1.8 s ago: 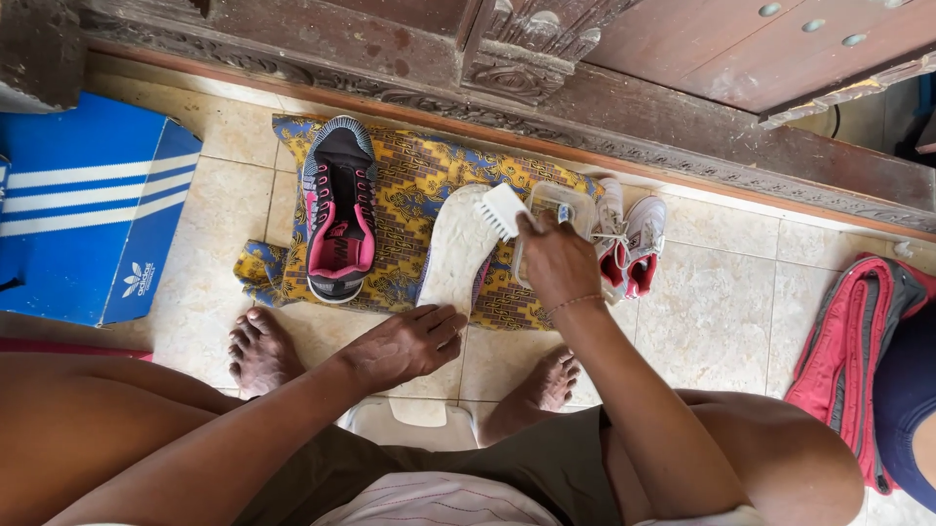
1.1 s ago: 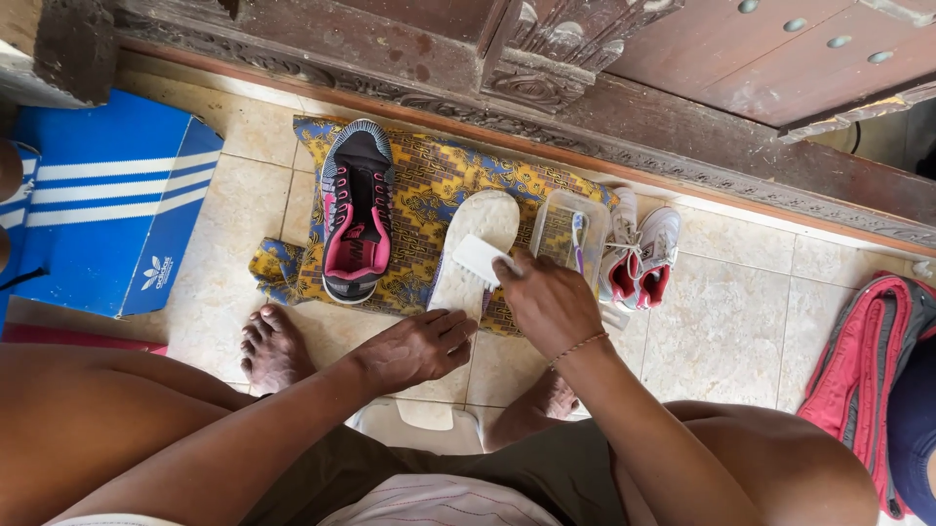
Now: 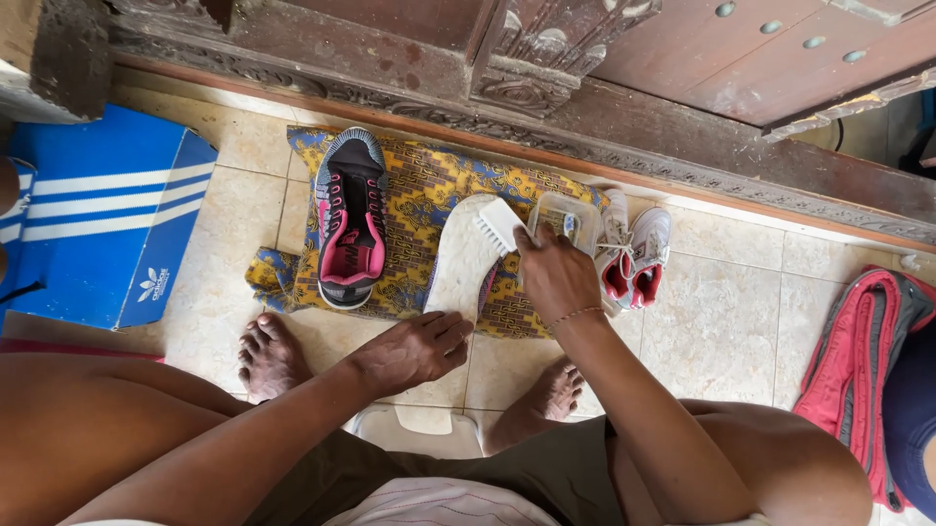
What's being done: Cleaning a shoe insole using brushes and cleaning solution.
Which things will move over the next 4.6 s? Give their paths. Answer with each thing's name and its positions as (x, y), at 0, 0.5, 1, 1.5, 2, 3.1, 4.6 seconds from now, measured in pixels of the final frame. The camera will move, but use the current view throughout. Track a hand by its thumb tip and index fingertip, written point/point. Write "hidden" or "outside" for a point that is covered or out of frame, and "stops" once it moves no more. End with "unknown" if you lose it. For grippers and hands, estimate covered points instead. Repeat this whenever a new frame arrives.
white scrub brush: (521, 241) (506, 230) (570, 238) (479, 305) (512, 302) (574, 255) (529, 273)
purple and white toothbrush: (569, 228) (569, 228) (569, 228) (569, 228) (569, 228) (569, 228) (577, 269)
left hand: (454, 346)/(460, 347) (451, 347)/(455, 347) (449, 347)/(454, 346) (447, 362)/(440, 361) (440, 353)/(433, 356) stops
right hand: (537, 262)/(522, 241) (546, 250)/(528, 232) (607, 248)/(594, 236) (506, 302)/(497, 299) (535, 291)/(524, 297) (584, 276)/(579, 253) (583, 269)/(587, 265)

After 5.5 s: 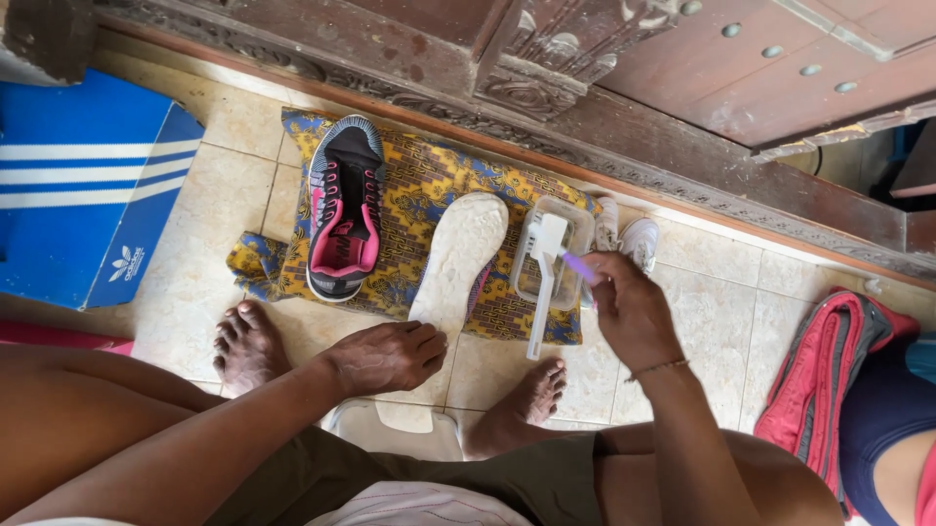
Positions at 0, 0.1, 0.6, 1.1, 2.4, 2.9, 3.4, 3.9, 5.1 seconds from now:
purple and white toothbrush: (581, 267) (535, 275) (527, 253) (518, 249) (508, 243) (502, 225) (519, 212) (522, 213) (533, 264)
right hand: (604, 285)/(587, 265) (557, 293)/(548, 281) (547, 268)/(544, 262) (542, 259)/(539, 258) (528, 250)/(524, 250) (522, 238)/(521, 232) (538, 227)/(535, 221) (545, 227)/(540, 222) (555, 278)/(545, 271)

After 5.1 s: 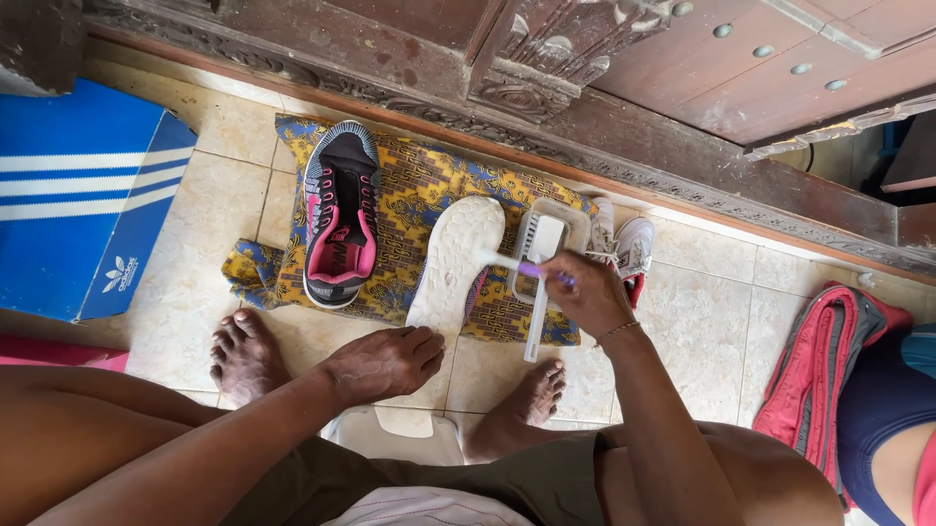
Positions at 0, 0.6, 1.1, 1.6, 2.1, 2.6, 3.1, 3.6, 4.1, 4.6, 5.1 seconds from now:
purple and white toothbrush: (531, 270) (504, 307) (530, 271) (506, 275) (522, 256) (481, 317) (493, 298) (481, 309) (532, 237) (534, 243) (569, 189)
left hand: (434, 356)/(429, 355) (434, 358)/(423, 360) (436, 355)/(430, 356) (437, 362)/(435, 358) (433, 366)/(438, 358) (422, 361)/(429, 354) (418, 357)/(426, 350) (418, 359)/(426, 351) (424, 349)/(445, 348) (426, 352)/(453, 344) (409, 354)/(457, 338)
right hand: (552, 279)/(543, 273) (521, 310)/(516, 310) (549, 268)/(545, 267) (529, 260)/(512, 266) (544, 245)/(530, 244) (485, 300)/(471, 301) (504, 280)/(490, 277) (484, 298)/(469, 296) (545, 228)/(544, 220) (547, 230)/(536, 229) (604, 206)/(593, 192)

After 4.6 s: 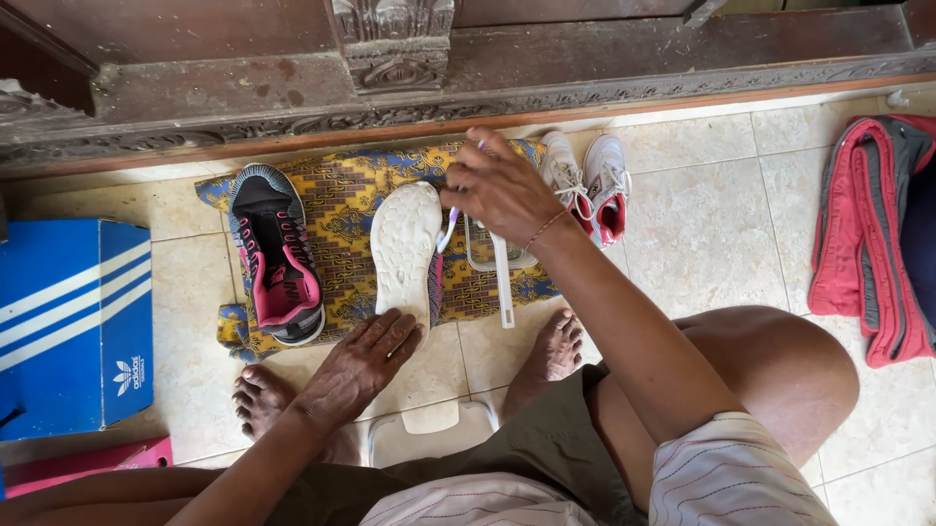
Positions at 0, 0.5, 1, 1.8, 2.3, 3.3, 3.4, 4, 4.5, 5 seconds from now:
purple and white toothbrush: (453, 215) (467, 148) (478, 218) (447, 233) (445, 269) (401, 273) (386, 290) (386, 299) (381, 258) (387, 262)
left hand: (395, 355)/(417, 339) (383, 362)/(421, 331) (424, 360)/(423, 332) (436, 333)/(410, 291) (433, 332)/(408, 287) (438, 330)/(430, 298) (432, 330)/(428, 298) (437, 323)/(428, 297) stops
right hand: (460, 197)/(450, 201) (511, 151)/(490, 142) (493, 253)/(478, 208) (451, 252)/(451, 234) (450, 296)/(447, 271) (447, 265)/(421, 279) (428, 277)/(405, 291) (418, 282)/(406, 295) (412, 248)/(401, 257) (417, 240)/(400, 254)

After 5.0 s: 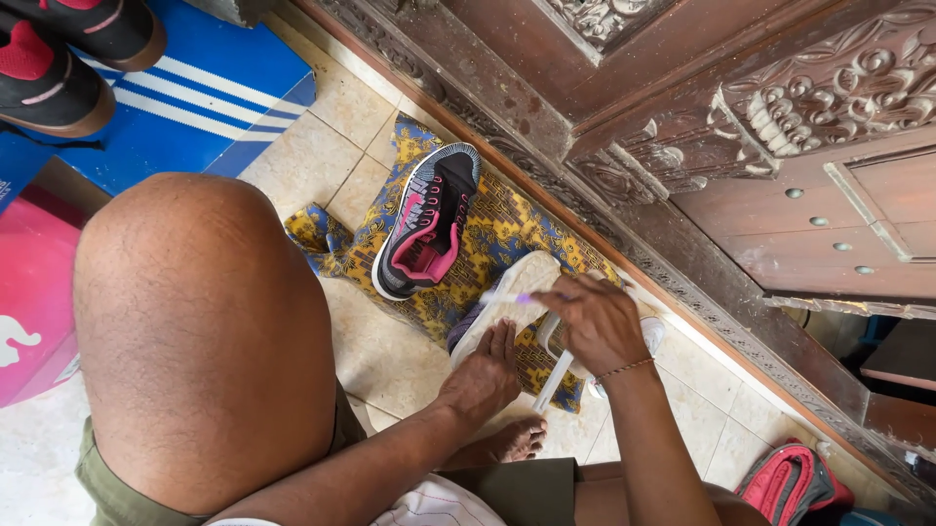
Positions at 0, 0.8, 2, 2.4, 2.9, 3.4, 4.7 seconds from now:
purple and white toothbrush: (525, 300) (576, 262) (516, 301) (507, 311) (480, 348) (545, 322) (568, 334)
left hand: (495, 369)/(502, 344) (494, 367)/(504, 342) (495, 377)/(504, 345) (495, 376)/(504, 346) (486, 380)/(496, 357) (506, 379)/(510, 360) (485, 368)/(482, 331)
right hand: (569, 306)/(538, 302) (609, 281)/(582, 267) (539, 302)/(529, 307) (533, 311)/(518, 310) (501, 341)/(492, 349) (577, 327)/(549, 317) (594, 346)/(574, 335)

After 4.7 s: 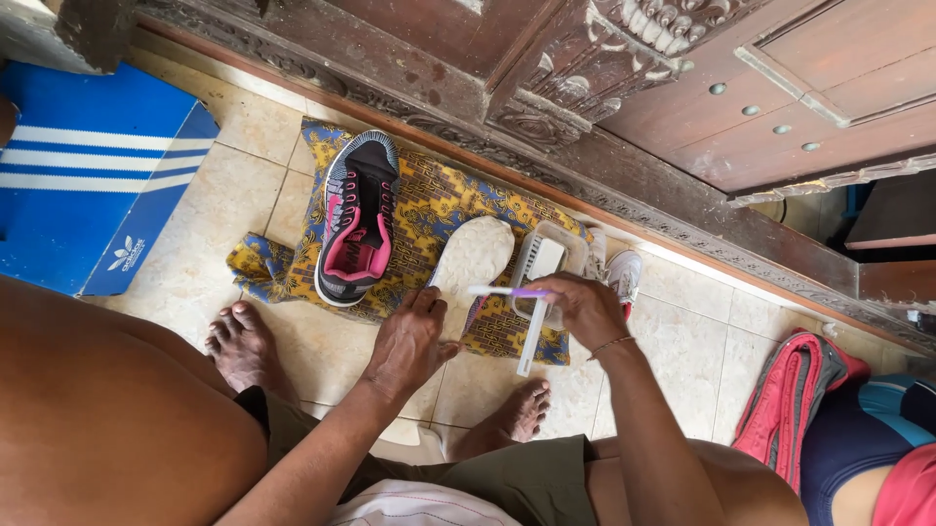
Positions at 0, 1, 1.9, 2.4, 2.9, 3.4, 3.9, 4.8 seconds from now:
purple and white toothbrush: (524, 292) (506, 293) (503, 253) (528, 247) (491, 254) (524, 247) (528, 251) (483, 261)
right hand: (551, 297)/(529, 291) (537, 299)/(508, 294) (532, 275)/(510, 262) (557, 276)/(539, 255) (531, 279)/(504, 263) (550, 278)/(530, 256) (549, 284)/(538, 263) (512, 301)/(493, 271)

